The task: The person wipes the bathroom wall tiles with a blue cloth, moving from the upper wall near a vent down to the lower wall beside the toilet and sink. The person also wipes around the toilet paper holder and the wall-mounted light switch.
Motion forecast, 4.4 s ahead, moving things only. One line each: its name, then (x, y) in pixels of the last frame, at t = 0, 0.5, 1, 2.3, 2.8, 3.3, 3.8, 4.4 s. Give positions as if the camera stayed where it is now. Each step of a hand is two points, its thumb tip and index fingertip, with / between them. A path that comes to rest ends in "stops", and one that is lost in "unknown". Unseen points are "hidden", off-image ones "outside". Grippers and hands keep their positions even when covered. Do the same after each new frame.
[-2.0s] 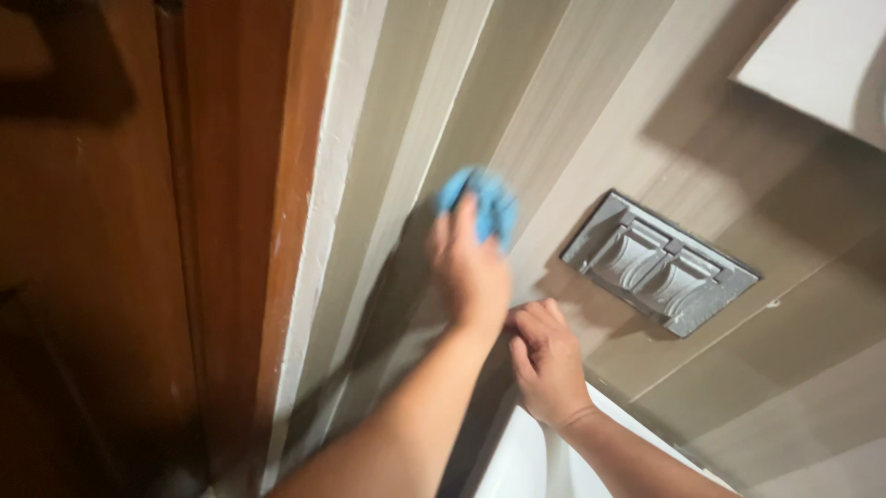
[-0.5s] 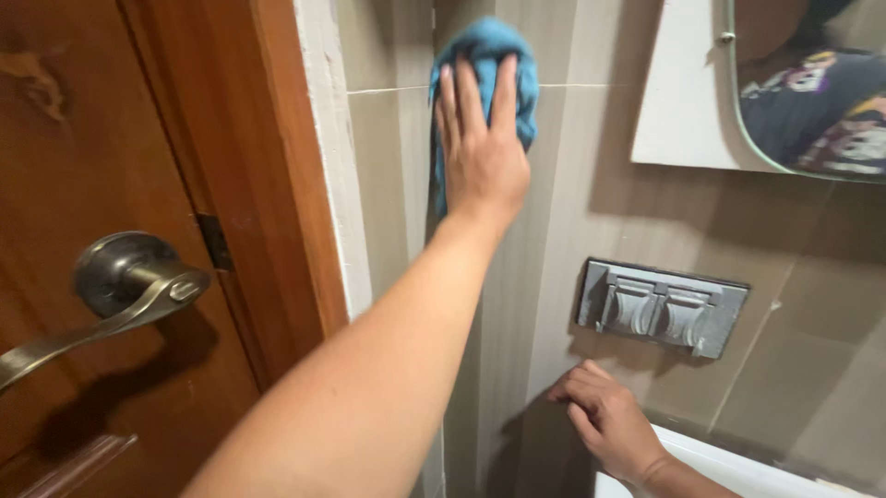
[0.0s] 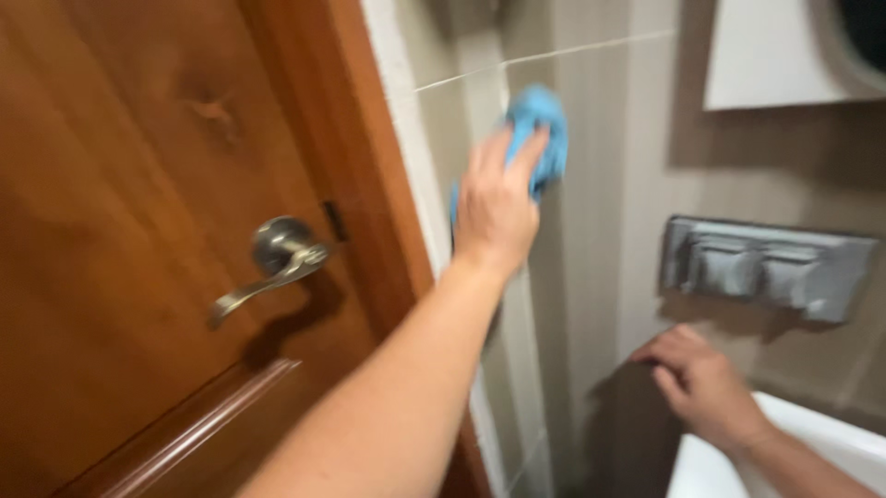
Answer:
blue cloth: (523, 145) (439, 94) (465, 99) (510, 311) (497, 263) (522, 367) (519, 370) (526, 416)
left hand: (513, 183)/(546, 132) (480, 127)/(478, 97) (481, 127)/(472, 104) (528, 343)/(535, 323) (495, 290)/(498, 285) (541, 407)/(546, 368) (526, 405)/(528, 386) (543, 453)/(537, 428)
right hand: (654, 371)/(635, 359) (586, 396)/(583, 387) (580, 393)/(576, 382) (598, 388)/(594, 380) (594, 385)/(590, 378) (604, 384)/(600, 380) stops

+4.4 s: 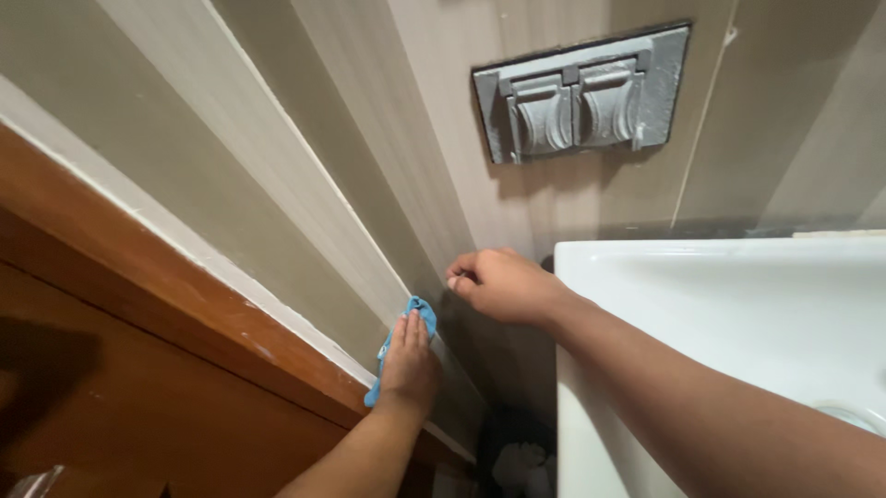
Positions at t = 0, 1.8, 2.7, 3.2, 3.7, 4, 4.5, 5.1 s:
blue cloth: (406, 336) hidden outside (293, 97) (407, 215) (407, 208) (435, 245) (460, 272)
right hand: (456, 282)/(455, 277) (454, 286)/(450, 281) (454, 284)/(449, 280) (458, 285)/(454, 283) (469, 260)/(460, 259) (490, 229)/(480, 228) (500, 233)/(491, 233) (495, 229)/(493, 231)

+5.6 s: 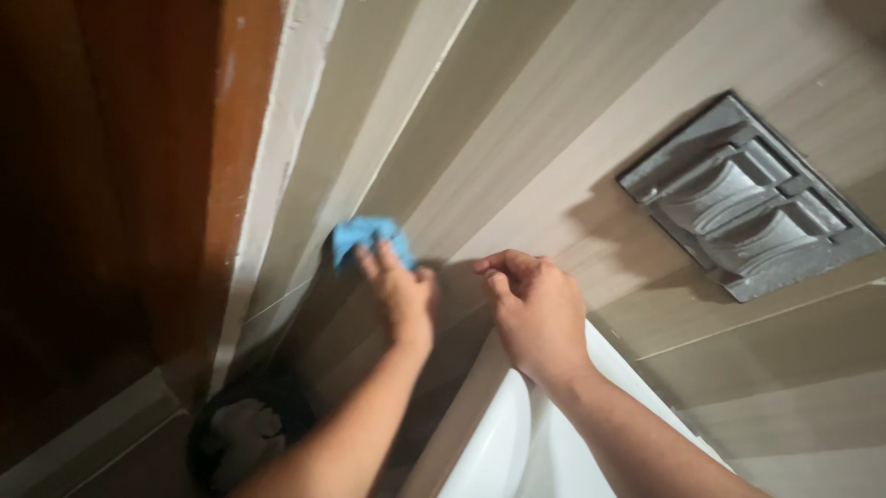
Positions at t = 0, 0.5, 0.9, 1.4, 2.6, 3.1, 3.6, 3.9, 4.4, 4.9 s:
blue cloth: (370, 243) (335, 264) (347, 258) (446, 136) (322, 247) (311, 280) (607, 3) (516, 158) (555, 189) hidden
left hand: (405, 262)/(379, 235) (368, 293)/(345, 262) (367, 271)/(350, 258) (460, 222)/(471, 149) (325, 297)/(319, 281) (337, 299)/(338, 291) (558, 69)/(598, 5) (492, 186)/(523, 154) (505, 200)/(550, 172) unknown
right hand: (494, 274)/(482, 272) (503, 264)/(490, 260) (508, 268)/(493, 263) (508, 271)/(498, 265) (520, 267)/(502, 261) (527, 264)/(508, 258) (533, 265)/(517, 254) (555, 259)/(534, 252) (575, 270)/(558, 252) unknown

